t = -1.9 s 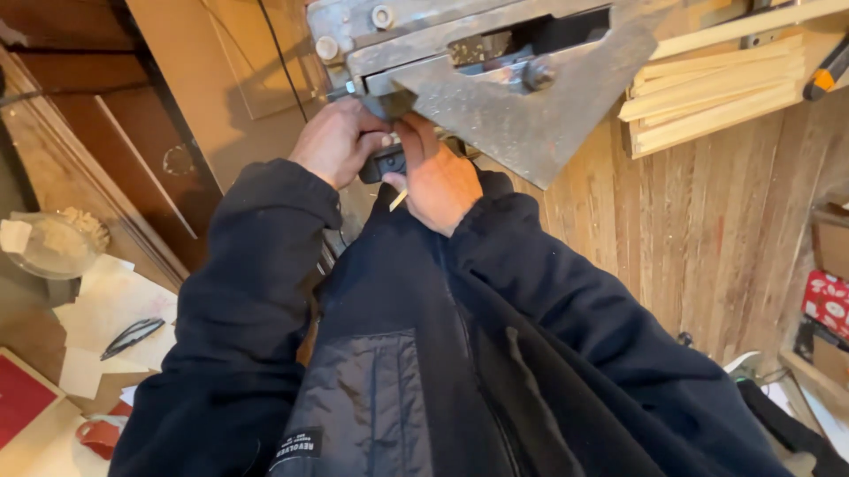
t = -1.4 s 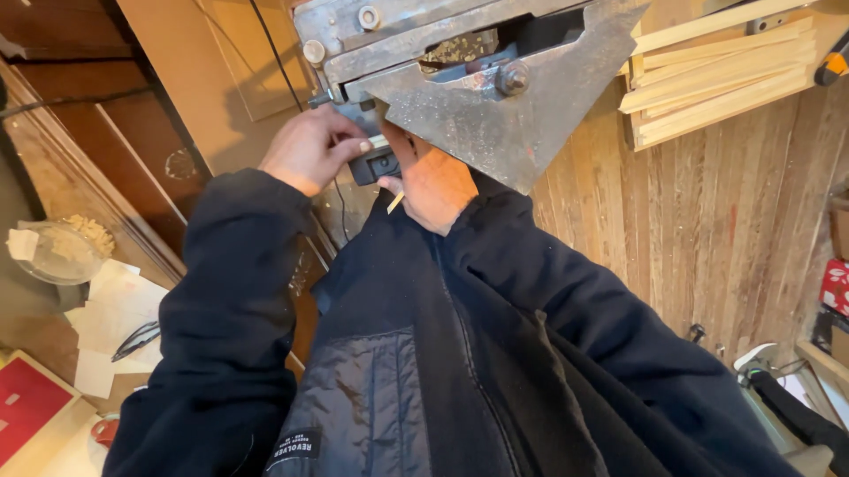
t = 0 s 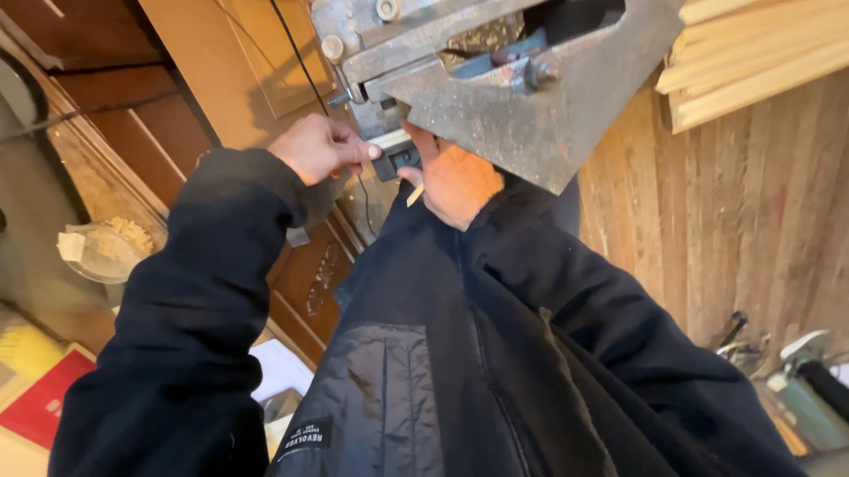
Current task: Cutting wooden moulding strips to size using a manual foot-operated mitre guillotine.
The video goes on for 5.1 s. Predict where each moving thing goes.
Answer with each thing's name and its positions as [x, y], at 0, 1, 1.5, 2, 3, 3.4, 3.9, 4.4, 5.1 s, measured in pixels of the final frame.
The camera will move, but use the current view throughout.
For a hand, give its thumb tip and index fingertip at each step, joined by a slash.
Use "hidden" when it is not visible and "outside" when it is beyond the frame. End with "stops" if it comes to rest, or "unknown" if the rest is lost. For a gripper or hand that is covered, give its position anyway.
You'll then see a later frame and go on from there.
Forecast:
short wooden moulding strip: [387, 139] [389, 135] [388, 138] [390, 139] [386, 140] [388, 142] [392, 142] [385, 139] [292, 244]
left hand: [377, 150]/[360, 162] [380, 146]/[358, 161] [372, 152]/[358, 163] [373, 148]/[357, 166] [373, 149]/[358, 169] [376, 151]/[360, 169] [376, 145]/[361, 156] [363, 150]/[351, 162] [285, 264]/[332, 263]
right hand: [405, 176]/[410, 122] [410, 168]/[414, 117] [411, 170]/[413, 120] [412, 170]/[412, 121] [412, 173]/[410, 123] [413, 173]/[412, 124] [414, 174]/[416, 126] [418, 165]/[408, 123] [409, 181]/[403, 154]

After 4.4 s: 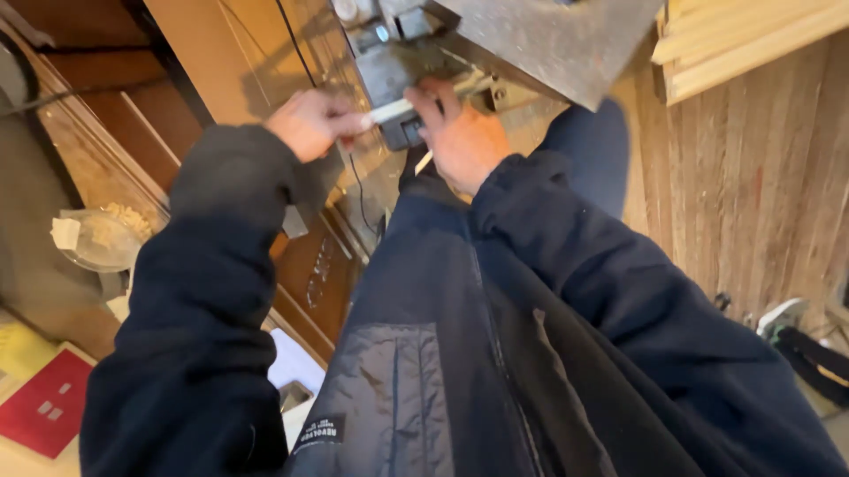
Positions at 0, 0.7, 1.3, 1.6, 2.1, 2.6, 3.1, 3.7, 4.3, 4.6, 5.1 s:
short wooden moulding strip: [390, 111] [297, 223] [373, 221] [392, 235] [511, 209] [773, 159] [777, 90] [770, 163] [654, 222] [612, 211] [657, 207]
short wooden moulding strip: hidden [299, 233] [376, 243] [402, 270] [539, 238] [818, 158] [847, 65] [812, 48] [823, 38] stops
long wooden moulding strip: [690, 9] [690, 9] [690, 9] [690, 9] [690, 9] [690, 9] [690, 9] [690, 9] [690, 9] [690, 9] outside
pencil: [423, 162] [414, 177] [429, 239] [511, 211] [628, 201] [744, 197] outside [819, 26] [637, 172] [645, 219] [747, 50]
small thin wooden spacer: hidden hidden hidden hidden [600, 207] hidden hidden hidden [617, 210] [634, 195] [667, 166]
left hand: [368, 122]/[355, 138] [290, 244]/[337, 242] [361, 295]/[347, 258] [404, 260]/[367, 224] [506, 239]/[491, 194] [735, 217]/[722, 174] [760, 155]/[759, 123] [749, 195]/[746, 181] [639, 240]/[627, 231] [601, 242]/[584, 230] [620, 227]/[627, 218]
right hand: [424, 136]/[414, 93] [415, 153]/[410, 123] [428, 216]/[420, 207] [500, 201]/[492, 187] [610, 182]/[605, 178] [718, 193]/[691, 175] outside/[836, 73] [800, 19]/[776, 33] [611, 183]/[581, 188] [623, 231]/[580, 218] [738, 34]/[731, 8]

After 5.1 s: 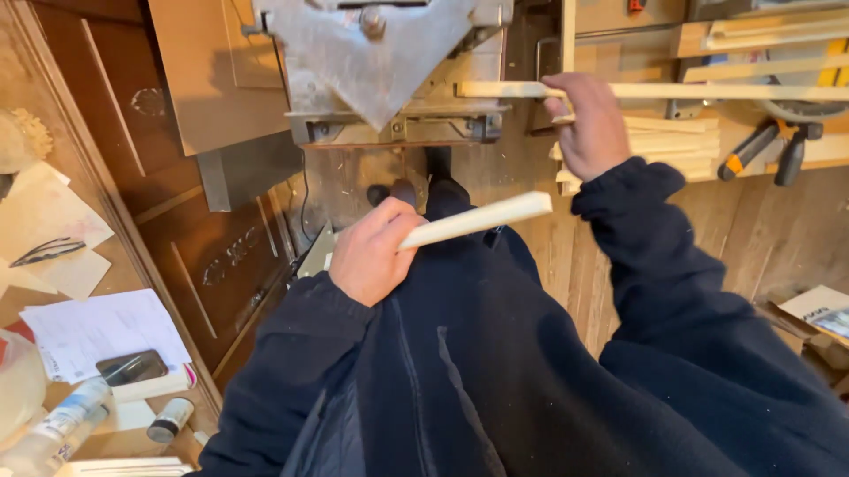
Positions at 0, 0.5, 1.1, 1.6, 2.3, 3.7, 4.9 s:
short wooden moulding strip: [451, 227] [505, 177] [520, 169] [496, 224] [481, 229] [478, 181] [401, 175]
long wooden moulding strip: [657, 91] [679, 57] [690, 127] [655, 197] [629, 217] [669, 186] hidden
pencil: [562, 119] [590, 89] [576, 144] [562, 202] [553, 213] [539, 189] hidden
small thin wooden spacer: [468, 192] [495, 165] [532, 148] [452, 172] [431, 180] [424, 149] hidden
left hand: [416, 237]/[421, 228] [469, 178]/[473, 170] [484, 168]/[492, 148] [459, 204]/[470, 175] [439, 204]/[452, 181] [441, 172]/[449, 150] [473, 113]/[471, 91]
right hand: [555, 102]/[550, 79] [578, 73]/[576, 74] [555, 148]/[566, 148] [531, 178]/[537, 173] [518, 197]/[516, 184] [536, 175]/[484, 149] [539, 93]/[528, 91]

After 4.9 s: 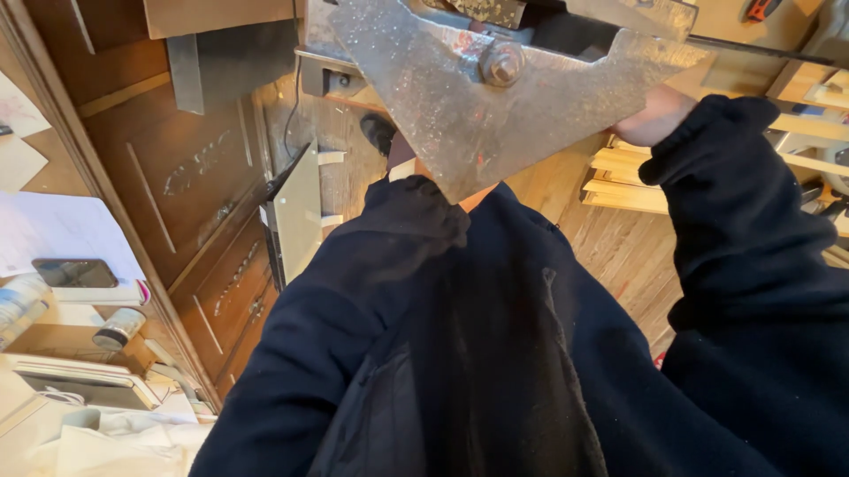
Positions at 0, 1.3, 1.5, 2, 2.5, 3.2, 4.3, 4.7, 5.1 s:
short wooden moulding strip: [402, 170] [400, 163] [395, 156] [385, 157] [397, 173] [394, 172] [385, 176] stops
left hand: [507, 125]/[513, 93] [431, 157]/[436, 134] [490, 133]/[498, 102] [516, 123]/[526, 90] [494, 129]/[501, 98] [489, 130]/[494, 99] [454, 126]/[472, 104] [452, 123]/[472, 102] [451, 128]/[474, 113]
right hand: [588, 111]/[577, 102] [599, 115]/[587, 99] [638, 100]/[632, 100] [667, 30]/outside [509, 122]/[490, 89] [515, 124]/[493, 95] [619, 117]/[607, 107] [608, 120]/[597, 106] [609, 129]/[601, 113]

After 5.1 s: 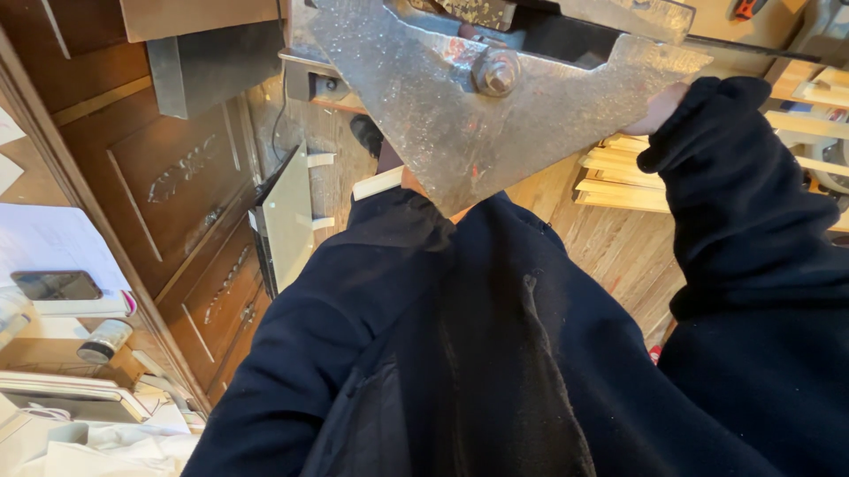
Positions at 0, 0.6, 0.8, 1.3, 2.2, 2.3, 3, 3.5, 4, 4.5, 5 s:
short wooden moulding strip: [378, 183] [378, 186] [378, 186] [381, 184] [379, 191] [378, 189] [376, 192] [499, 131] stops
left hand: [444, 134]/[467, 118] [441, 131]/[461, 113] [444, 137]/[461, 117] [402, 173]/[408, 148] [488, 152]/[485, 110] [486, 151]/[480, 109] [482, 144]/[483, 115] [472, 140]/[484, 109] [473, 137]/[489, 101] [477, 140]/[490, 96] [474, 136]/[483, 91]
right hand: [601, 129]/[592, 114] [594, 181]/[592, 163] [595, 179]/[594, 162] [594, 121]/[598, 103] [579, 115]/[567, 106] [575, 101]/[568, 98] [577, 111]/[574, 113] [566, 117]/[553, 106] [570, 106]/[544, 96] [560, 114]/[524, 94] [562, 106]/[515, 93]

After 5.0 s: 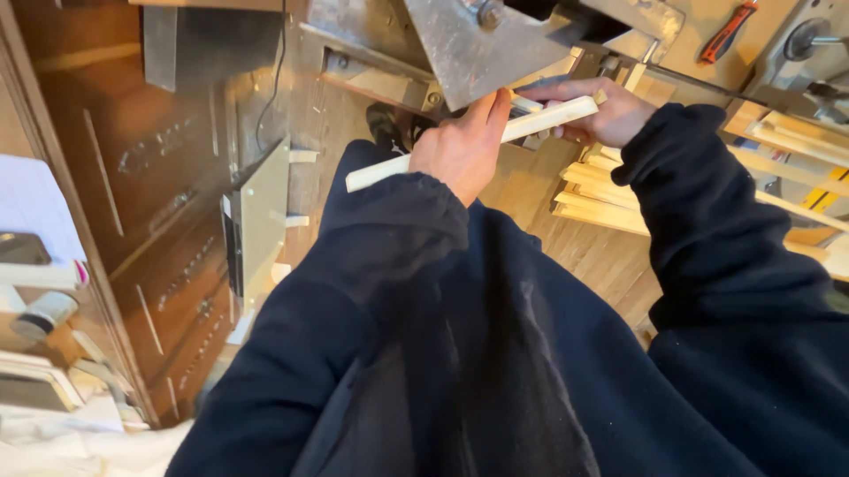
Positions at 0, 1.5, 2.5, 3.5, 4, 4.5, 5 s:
short wooden moulding strip: [504, 130] [373, 234] [91, 147] [174, 208] [142, 185] [179, 145] [122, 121]
long wooden moulding strip: [816, 258] [615, 319] [429, 266] [373, 280] [393, 259] [364, 249] [476, 185]
pencil: [600, 97] hidden [471, 263] [421, 285] [416, 280] [443, 257] [537, 257]
small thin wooden spacer: [527, 103] hidden hidden [203, 223] [175, 201] [206, 158] [164, 130]
left hand: [484, 133]/[498, 91] [370, 240]/[382, 228] [149, 155]/[135, 153] [253, 262]/[257, 231] [231, 231]/[198, 182] [257, 180]/[247, 173] [133, 104]/[138, 96]
right hand: [564, 118]/[522, 100] [472, 264]/[455, 232] [438, 250]/[433, 265] [400, 256]/[414, 261] [397, 255]/[409, 260] [416, 242]/[420, 263] [520, 226]/[518, 206]

